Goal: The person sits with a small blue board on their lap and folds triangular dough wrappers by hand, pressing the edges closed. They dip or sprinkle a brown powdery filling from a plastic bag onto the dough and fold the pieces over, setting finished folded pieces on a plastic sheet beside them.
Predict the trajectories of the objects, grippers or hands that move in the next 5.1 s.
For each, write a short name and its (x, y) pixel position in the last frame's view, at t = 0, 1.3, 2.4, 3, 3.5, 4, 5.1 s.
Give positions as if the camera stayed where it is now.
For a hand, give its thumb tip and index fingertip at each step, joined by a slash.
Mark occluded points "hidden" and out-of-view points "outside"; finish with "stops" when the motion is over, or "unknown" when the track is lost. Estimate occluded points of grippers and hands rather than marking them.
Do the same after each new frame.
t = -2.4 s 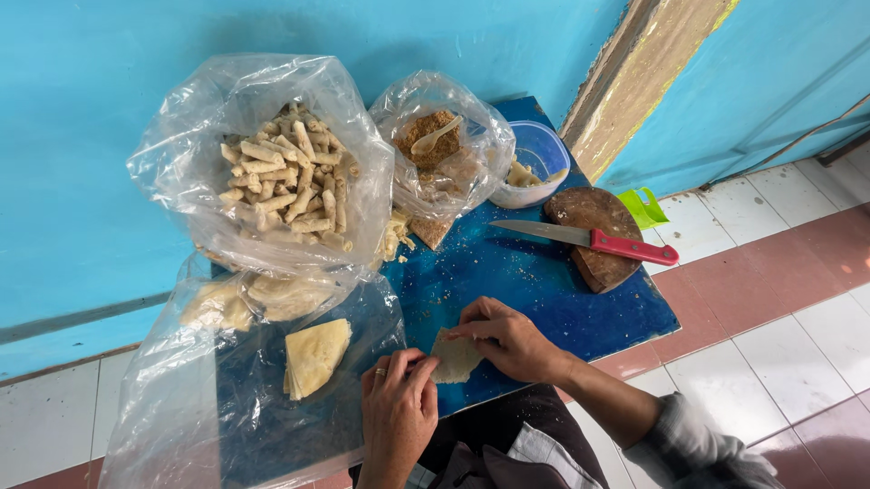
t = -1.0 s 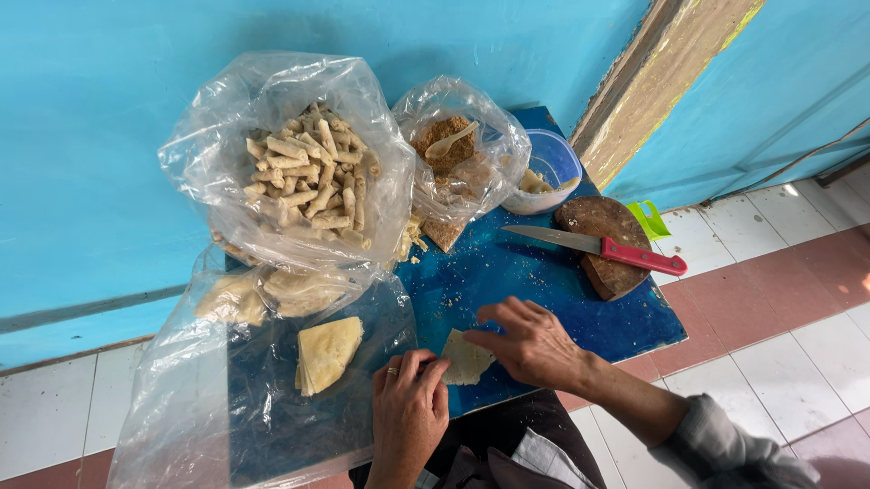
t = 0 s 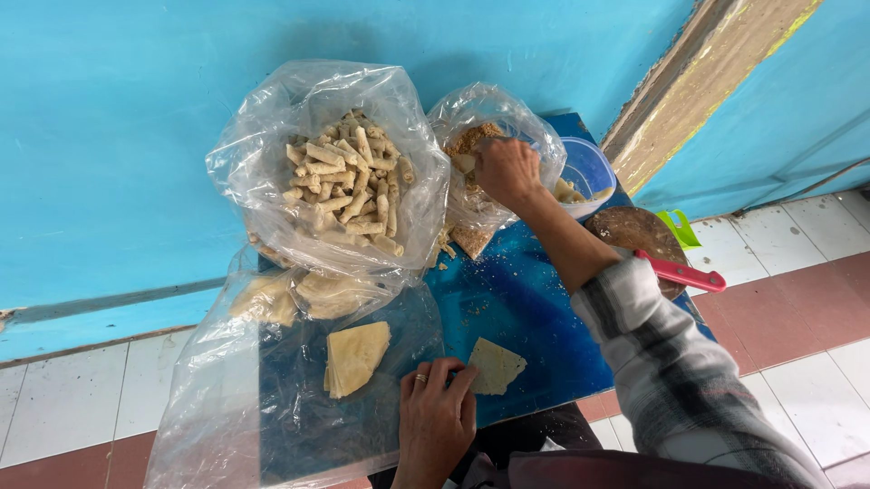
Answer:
thin dough wrapper: (495, 367) (476, 360) (487, 366) (487, 364) (483, 360) (482, 359) (472, 351)
small plastic spoon: (468, 162) (483, 355) (509, 236) (472, 159) stops
left hand: (467, 392)/(472, 374) (473, 376)/(459, 340) (464, 384)/(458, 383) (473, 383)/(465, 361) (477, 390)/(471, 374) (478, 388)/(471, 374) (471, 369)/(465, 359)
right hand: (483, 157)/(480, 163) (514, 358)/(498, 347) (534, 230)/(527, 227) (512, 364)/(521, 344) (504, 365)/(508, 348) (499, 363)/(503, 338) (480, 369)/(480, 359)

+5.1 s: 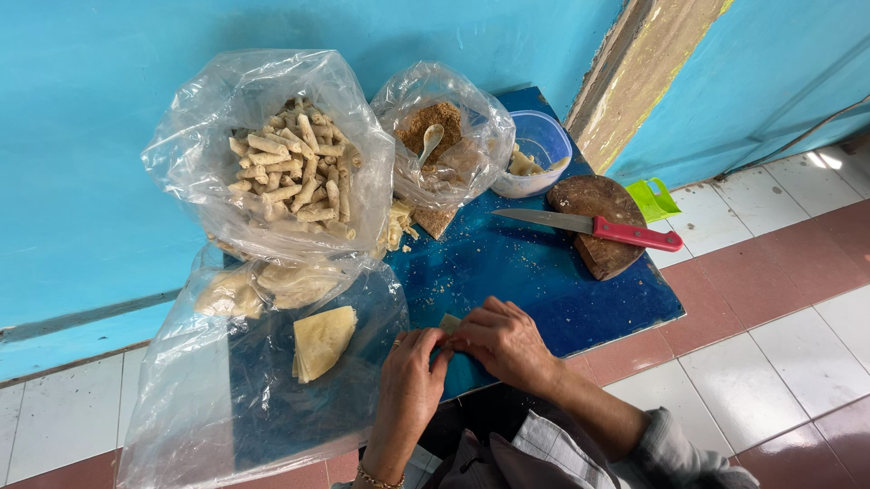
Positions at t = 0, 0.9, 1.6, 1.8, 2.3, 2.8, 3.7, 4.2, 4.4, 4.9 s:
torn thin dough wrapper: hidden hidden hidden hidden hidden hidden (335, 340) (344, 324) (354, 294) (459, 308)
left hand: (449, 350)/(443, 340) (450, 340)/(447, 330) (446, 344)/(447, 330) (452, 354)/(443, 335) (447, 342)/(442, 327) (442, 321)/(435, 321) (321, 366)/(319, 361) (332, 359)/(323, 363) (332, 359)/(319, 363) (363, 354)/(360, 348)
right hand: (458, 349)/(458, 339) (458, 332)/(460, 324) (459, 349)/(461, 325) (458, 344)/(459, 330) (469, 333)/(459, 320) (454, 340)/(445, 305) (352, 363)/(340, 345) (347, 316)/(348, 312) (374, 276)/(370, 284) (466, 331)/(463, 320)

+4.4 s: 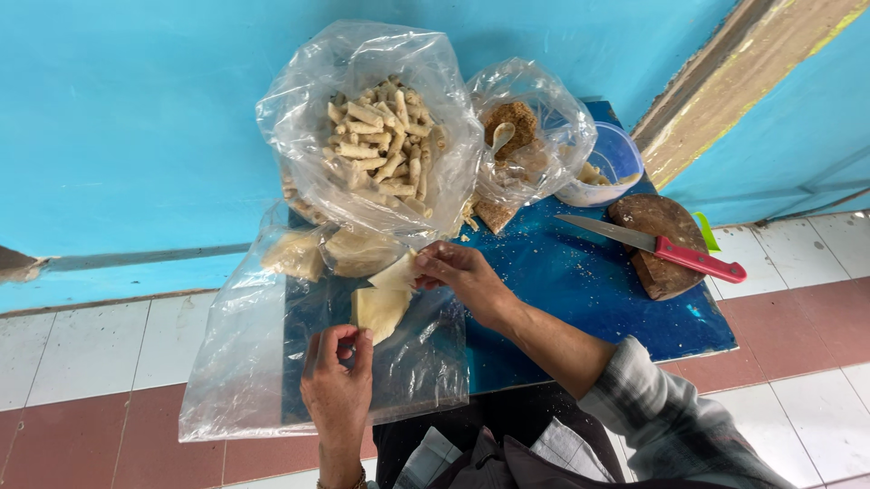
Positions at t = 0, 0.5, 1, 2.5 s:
torn thin dough wrapper: (397, 274) (499, 304) (489, 329) (501, 331)
left hand: (368, 333)/(356, 335) (405, 332)/(404, 325) (464, 356)/(468, 341) (469, 357)/(472, 345)
right hand: (421, 259)/(414, 267) (504, 327)/(502, 316) (524, 345)/(510, 327) (510, 143)/(513, 152)

